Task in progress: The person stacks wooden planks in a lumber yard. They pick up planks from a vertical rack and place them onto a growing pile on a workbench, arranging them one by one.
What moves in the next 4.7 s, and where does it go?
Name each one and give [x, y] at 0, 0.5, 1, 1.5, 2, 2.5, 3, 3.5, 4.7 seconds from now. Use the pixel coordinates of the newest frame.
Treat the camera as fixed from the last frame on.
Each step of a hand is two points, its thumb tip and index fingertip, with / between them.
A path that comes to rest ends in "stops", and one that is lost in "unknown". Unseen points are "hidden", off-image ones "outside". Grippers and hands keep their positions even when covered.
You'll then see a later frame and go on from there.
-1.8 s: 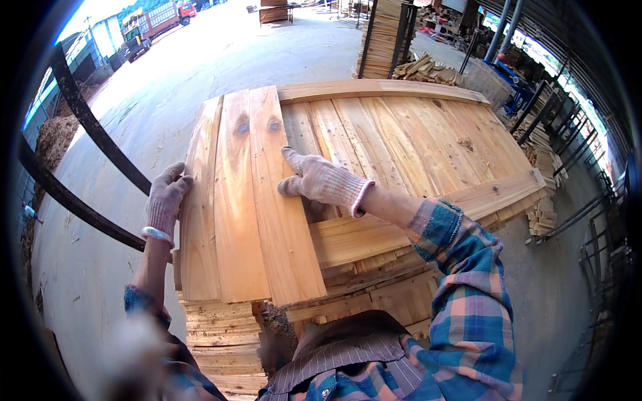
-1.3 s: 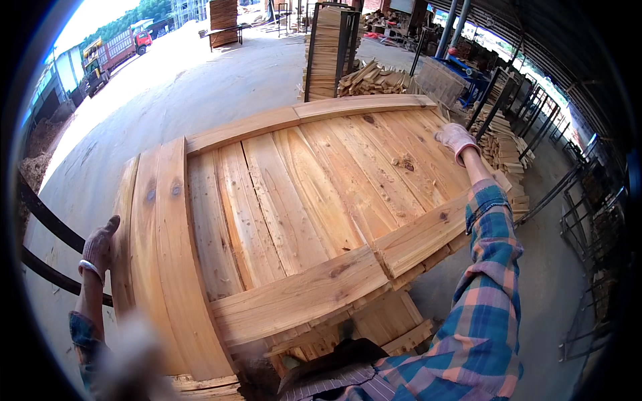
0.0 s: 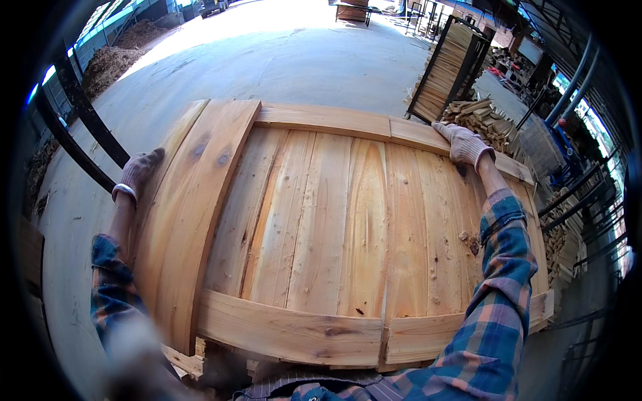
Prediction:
narrow wooden plank: [160, 175] [170, 184] [178, 198] [170, 215] [202, 216] [198, 213] [141, 218] stops
wooden plank with dark knot: [176, 206] [176, 206] [192, 214] [213, 216] [230, 202] [231, 203] [164, 223] stops
wooden plank with round knot: [204, 216] [204, 216] [211, 229] [226, 221] [241, 206] [252, 205] [186, 235] stops
left hand: [161, 149]/[157, 161] [163, 150]/[159, 159] [176, 151]/[176, 160] [144, 148]/[152, 159] [181, 167]/[190, 161] [171, 184]/[176, 171] [138, 336]/[141, 331] [205, 343]/[208, 340] [202, 312]/[207, 310]
right hand: [457, 153]/[436, 121] [243, 204]/[261, 181] [217, 202]/[227, 193] [249, 191]/[257, 178] [255, 185]/[269, 166] [254, 180]/[267, 168] [230, 327]/[222, 271] [207, 310]/[210, 308] [198, 296]/[203, 296]

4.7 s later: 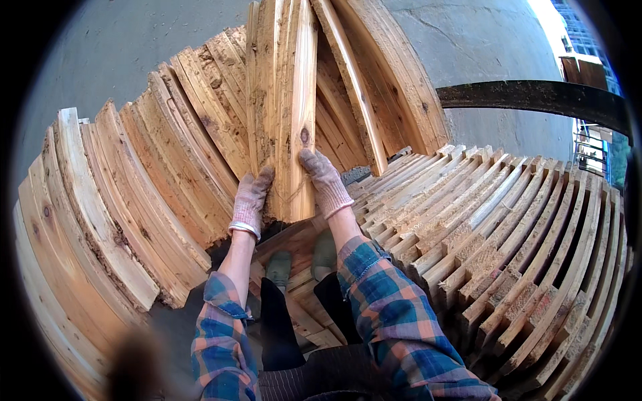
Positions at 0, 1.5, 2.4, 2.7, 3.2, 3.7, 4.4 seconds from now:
bundle of wooden planks: [284, 110] hidden [556, 382] [552, 391] [550, 394] [553, 381] [553, 392]

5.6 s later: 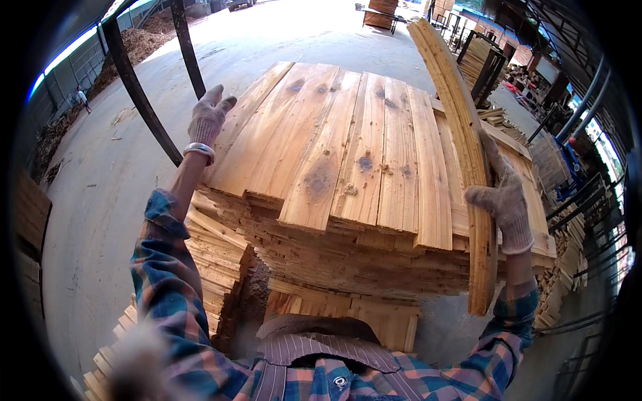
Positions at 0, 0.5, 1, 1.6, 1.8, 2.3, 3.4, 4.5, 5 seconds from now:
knotty wooden slat: [471, 160] [328, 226] [299, 143] [307, 169] [314, 176] [288, 163] hidden hidden hidden
thin wooden slat: [481, 160] [322, 213] [317, 149] [312, 81] [341, 64] [322, 75] hidden hidden hidden
thick bundle of wooden planks: hidden hidden hidden hidden hidden [196, 262] [196, 262] [208, 267] [204, 266]
left hand: [235, 100]/[221, 92] [227, 219]/[244, 207] [208, 226]/[223, 197] [307, 191]/[308, 131] [310, 194]/[314, 144] [308, 192]/[313, 147] [243, 319]/[239, 323] [229, 289]/[231, 304] [207, 284]/[206, 291]
right hand: [466, 193]/[483, 132] [343, 240]/[305, 226] [345, 188]/[311, 117] [359, 107]/[335, 79] [366, 82]/[346, 64] [360, 79]/[343, 71] [246, 268]/[249, 269] [252, 268]/[256, 270] [233, 268]/[230, 262]

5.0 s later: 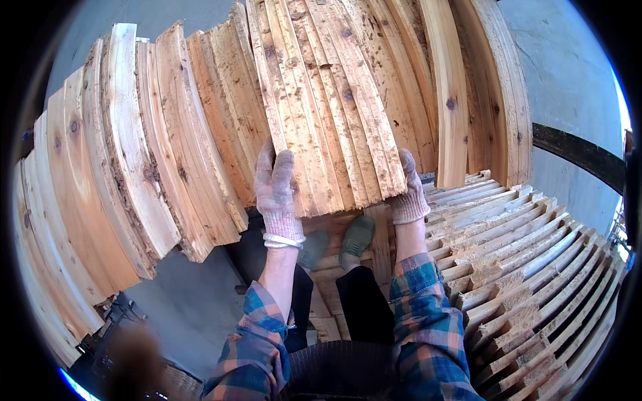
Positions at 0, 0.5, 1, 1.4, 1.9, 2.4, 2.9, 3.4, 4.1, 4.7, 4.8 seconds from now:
thick bundle of wooden planks: [326, 110] [285, 373] outside hidden hidden outside outside hidden hidden hidden hidden
left hand: [284, 153]/[265, 142] [249, 329]/[261, 260] [267, 329]/[267, 278] unknown
right hand: [375, 175]/[383, 148] [410, 339]/[376, 282] [393, 325]/[370, 321] unknown

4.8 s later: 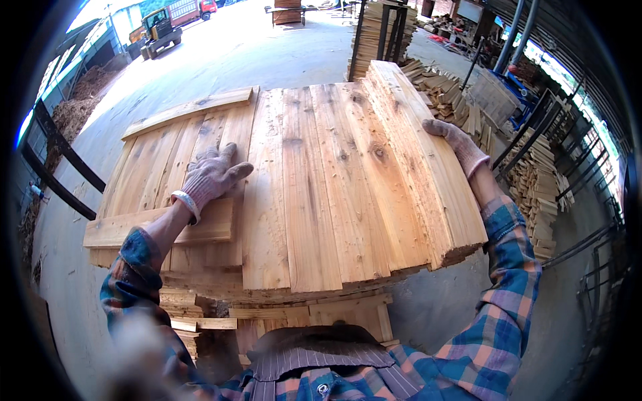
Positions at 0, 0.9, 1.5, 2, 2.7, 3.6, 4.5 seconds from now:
thick bundle of wooden planks: [421, 165] [432, 168] [433, 172] [428, 171] hidden hidden hidden
pale wooden slat: hidden hidden hidden hidden [363, 296] [339, 197] [342, 212]
pale wooden slat: hidden hidden hidden hidden [368, 275] hidden [348, 94]
left hand: [251, 167]/[228, 147] [354, 144]/[337, 121] [352, 146]/[341, 126] [342, 124]/[330, 110] [254, 320]/[266, 308] [163, 263]/[144, 212] [223, 257]/[204, 201]
right hand: [426, 123]/[416, 129] [439, 138]/[431, 137] [450, 155]/[454, 141] [412, 136]/[421, 110] [390, 292]/[368, 294] [435, 225]/[392, 175] [371, 111]/[347, 96]

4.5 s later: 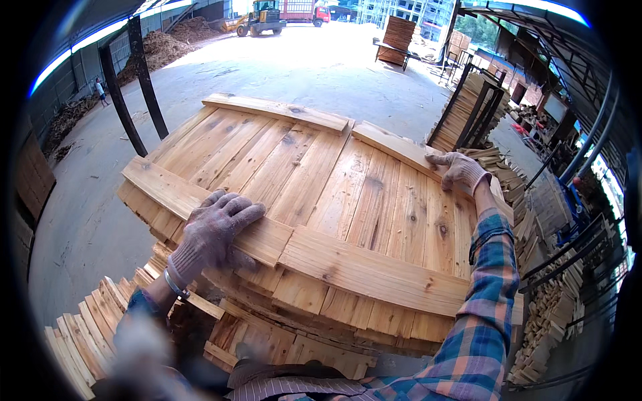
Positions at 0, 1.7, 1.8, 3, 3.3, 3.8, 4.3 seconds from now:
left hand: [252, 266]/[259, 206] [173, 282]/[172, 261] [151, 284]/[153, 277] [174, 394]/[176, 393] outside [162, 387]/[160, 383] [140, 362]/[138, 361]
right hand: [447, 188]/[429, 163] [343, 262]/[345, 228] [320, 266]/[332, 229] [277, 361]/[279, 342] [265, 354]/[258, 344] [199, 361]/[195, 348] [190, 361]/[189, 349]

